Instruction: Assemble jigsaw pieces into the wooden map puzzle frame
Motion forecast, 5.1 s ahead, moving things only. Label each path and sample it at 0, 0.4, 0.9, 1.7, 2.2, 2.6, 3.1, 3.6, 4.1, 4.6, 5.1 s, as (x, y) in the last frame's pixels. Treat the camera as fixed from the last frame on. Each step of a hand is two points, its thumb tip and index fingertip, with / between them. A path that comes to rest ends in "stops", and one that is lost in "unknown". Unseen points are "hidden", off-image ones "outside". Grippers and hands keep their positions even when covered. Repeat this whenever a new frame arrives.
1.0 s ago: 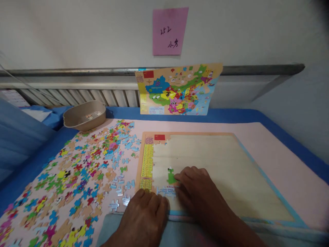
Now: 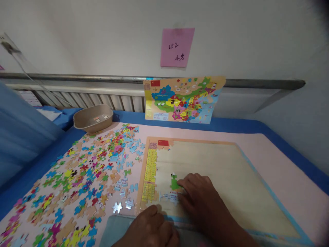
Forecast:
left hand: (177, 226)/(170, 241) (178, 235)/outside (175, 238)/(167, 243) (173, 235)/(165, 240) (173, 236)/(165, 237) (175, 240)/(165, 241) outside outside outside outside outside
right hand: (182, 191)/(177, 190) (182, 193)/(177, 190) (180, 190)/(176, 187) (179, 180)/(177, 182) (182, 183)/(180, 183) (179, 183)/(178, 184) (180, 182)/(177, 185) (183, 190)/(177, 183) (181, 189)/(176, 185) stops

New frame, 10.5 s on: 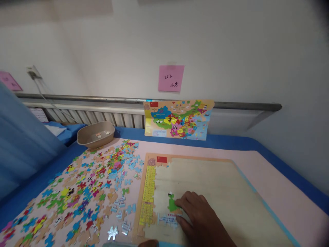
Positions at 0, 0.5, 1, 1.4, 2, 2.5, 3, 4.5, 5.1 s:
right hand: (181, 215)/(173, 208) (178, 212)/(173, 206) (176, 212)/(173, 207) (175, 211)/(172, 208) (175, 209)/(173, 208) (173, 209)/(173, 208) (174, 210)/(173, 208) stops

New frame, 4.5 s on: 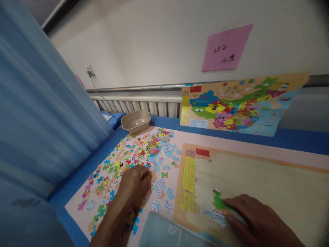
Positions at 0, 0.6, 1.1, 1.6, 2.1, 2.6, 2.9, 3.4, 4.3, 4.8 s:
light blue jigsaw piece: hidden hidden (153, 183) (154, 179) (156, 180) (160, 183) (152, 181) (154, 184) (158, 178) (157, 181)
left hand: (144, 177)/(148, 183) (149, 184)/(154, 184) (149, 184)/(150, 185) (155, 181)/(149, 184) (157, 182)/(153, 183) (161, 185)/(160, 185) (154, 180)/(155, 182) (152, 183)/(156, 184) (162, 178)/(156, 185) (157, 180)/(155, 182)
right hand: (225, 209)/(219, 206) (226, 211)/(220, 206) (227, 211)/(221, 205) (229, 212)/(221, 207) (231, 218)/(221, 208) (230, 216)/(221, 206) (230, 214)/(223, 206) (230, 214)/(222, 206) (231, 215)/(222, 205) (232, 206)/(224, 203)

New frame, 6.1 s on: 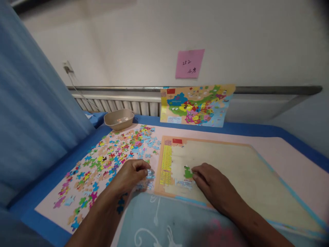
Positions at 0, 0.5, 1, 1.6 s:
light blue jigsaw piece: (150, 174) (153, 177) (145, 164) (115, 148)
left hand: (149, 173)/(151, 171) (153, 179)/(156, 176) (142, 171)/(143, 170) (115, 149)/(118, 148)

